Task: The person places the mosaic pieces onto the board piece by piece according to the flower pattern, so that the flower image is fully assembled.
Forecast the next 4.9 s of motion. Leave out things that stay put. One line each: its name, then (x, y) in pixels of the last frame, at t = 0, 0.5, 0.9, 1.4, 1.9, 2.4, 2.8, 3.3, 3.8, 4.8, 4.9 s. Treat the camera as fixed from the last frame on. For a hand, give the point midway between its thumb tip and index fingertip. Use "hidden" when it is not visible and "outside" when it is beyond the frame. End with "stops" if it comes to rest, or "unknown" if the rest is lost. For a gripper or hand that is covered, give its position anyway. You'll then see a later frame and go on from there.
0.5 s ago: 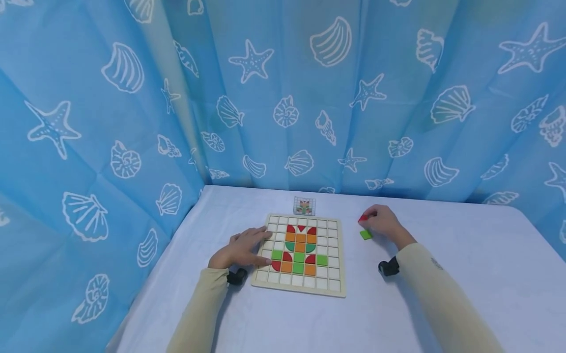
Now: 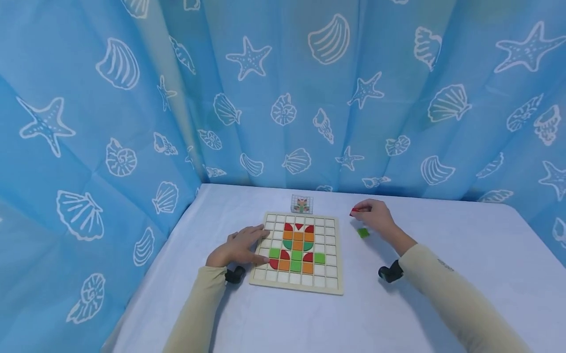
red quarter-circle mosaic piece: (358, 210) (336, 229) (323, 253) (319, 268) stops
right hand: (355, 211) (335, 229) (328, 249) (323, 263) (321, 265) (319, 266) (321, 266) (322, 260) (346, 226) (360, 226) (361, 227)

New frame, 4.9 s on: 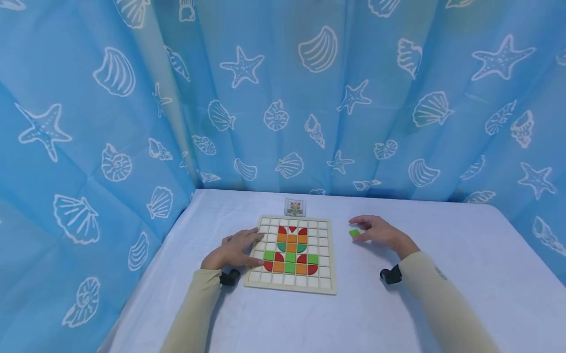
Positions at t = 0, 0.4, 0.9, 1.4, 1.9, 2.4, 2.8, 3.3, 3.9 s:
green square mosaic piece: (355, 233) (355, 233) (355, 231) (355, 230) (348, 228) (329, 225) (312, 238) (294, 264) (291, 276)
right hand: (353, 228) (353, 229) (352, 230) (352, 229) (349, 225) (330, 221) (312, 233) (296, 257) (292, 270)

